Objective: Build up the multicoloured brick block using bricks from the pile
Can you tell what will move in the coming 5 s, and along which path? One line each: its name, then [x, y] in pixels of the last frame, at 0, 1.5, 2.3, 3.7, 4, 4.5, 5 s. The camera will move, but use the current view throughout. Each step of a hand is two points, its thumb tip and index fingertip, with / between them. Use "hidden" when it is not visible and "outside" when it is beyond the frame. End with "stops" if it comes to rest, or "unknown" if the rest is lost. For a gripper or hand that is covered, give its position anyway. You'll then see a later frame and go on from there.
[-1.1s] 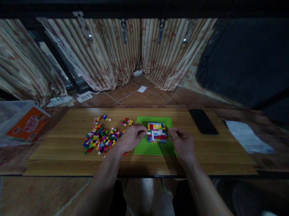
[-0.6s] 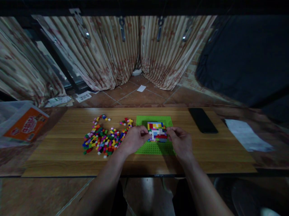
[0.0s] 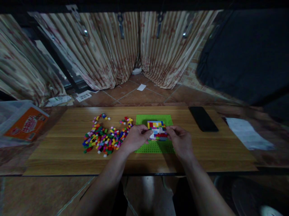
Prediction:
blue brick: hidden hidden hidden [121, 133] [135, 131] [148, 136] [149, 135]
left hand: [152, 132]/[151, 136] [152, 134]/[150, 138] [154, 133]/[150, 136] [118, 137]/[121, 133] [134, 138]/[135, 134] [147, 140]/[149, 138] [151, 139]/[151, 136]

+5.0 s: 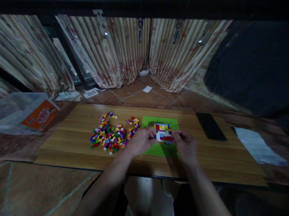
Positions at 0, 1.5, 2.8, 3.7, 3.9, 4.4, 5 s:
left hand: [157, 141]/[157, 138] [127, 132]/[135, 131] [154, 134]/[158, 135] [154, 133]/[159, 134] [154, 133]/[159, 133] [157, 133]/[156, 132] [148, 121]/[148, 122]

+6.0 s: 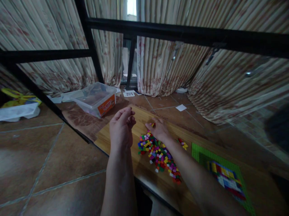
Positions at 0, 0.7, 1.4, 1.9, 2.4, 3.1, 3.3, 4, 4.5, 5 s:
red brick: hidden hidden hidden hidden [178, 139] [248, 170] [257, 184] [236, 184] stops
pile of loose multicoloured bricks: [159, 154] [159, 157] [171, 155] [167, 159] [177, 158] stops
left hand: [133, 108]/[131, 110] [130, 108]/[128, 109] [135, 107]/[133, 109] [134, 107]/[132, 109] [142, 107]/[139, 109] [198, 123]/[190, 123] [220, 147]/[213, 146] [225, 167]/[225, 166] [223, 170]/[219, 164] [223, 170]/[220, 164]
right hand: [147, 123]/[152, 118] [161, 151]/[157, 148] [140, 146]/[140, 141] [172, 147]/[169, 144] [180, 139]/[178, 140] [254, 174]/[246, 171] [267, 189]/[256, 186] [242, 187]/[235, 186] [242, 187]/[235, 184] [241, 187]/[237, 186]

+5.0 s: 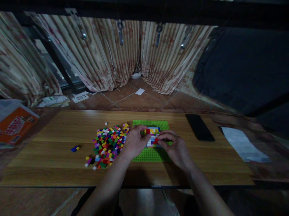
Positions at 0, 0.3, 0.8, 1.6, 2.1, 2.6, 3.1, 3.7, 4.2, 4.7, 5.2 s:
small yellow brick: hidden hidden hidden hidden hidden hidden hidden [150, 132] [159, 137] stops
left hand: [149, 134]/[149, 130] [149, 134]/[149, 130] [150, 134]/[149, 130] [153, 139]/[147, 126] [147, 133]/[142, 123] [115, 118]/[114, 114] [117, 121]/[117, 118] [128, 125]/[129, 124] [134, 128]/[136, 126] stops
right hand: [159, 140]/[157, 140] [158, 140]/[156, 140] [159, 140]/[156, 141] [160, 137]/[160, 137] [174, 129]/[175, 128] [134, 152]/[126, 152] [129, 142]/[125, 139] [151, 134]/[147, 131] [160, 139]/[158, 138] stops

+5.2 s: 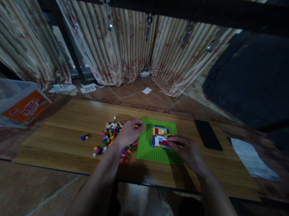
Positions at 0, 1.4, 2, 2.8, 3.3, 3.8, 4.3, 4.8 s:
purple brick: hidden hidden hidden [133, 139] [143, 134] [164, 133] [161, 143] [160, 144]
left hand: [145, 127]/[146, 126] [129, 111]/[129, 110] [102, 104]/[102, 105] [132, 129]/[133, 129] [144, 134]/[142, 133] [167, 136]/[163, 135] [155, 128]/[152, 127] [155, 129]/[153, 128]
right hand: [169, 142]/[166, 141] [179, 132]/[181, 136] [131, 154]/[127, 151] [129, 141]/[129, 138] [141, 136]/[143, 133] [165, 135]/[164, 134] [165, 146]/[160, 144] [161, 144]/[160, 147]

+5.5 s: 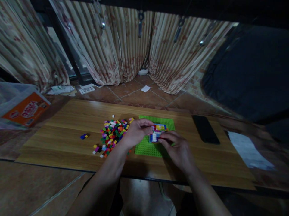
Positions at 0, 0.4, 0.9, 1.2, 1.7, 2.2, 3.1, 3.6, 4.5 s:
purple brick: [158, 139] [160, 131] [163, 135] [160, 140] [160, 140] hidden hidden hidden hidden
green brick: hidden hidden hidden hidden hidden hidden hidden [117, 137] [127, 128]
left hand: [155, 129]/[155, 127] [163, 134]/[161, 131] [159, 130]/[159, 132] [154, 133]/[152, 135] [158, 138]/[152, 133] [160, 140]/[151, 129] [131, 110]/[131, 108] [107, 107]/[107, 106] [125, 128]/[127, 128]
right hand: [160, 139]/[158, 139] [162, 134]/[160, 133] [167, 136]/[164, 136] [163, 141]/[161, 142] [162, 139]/[162, 141] [162, 140]/[162, 142] [148, 138]/[146, 138] [122, 138]/[116, 134] [127, 130]/[125, 127]

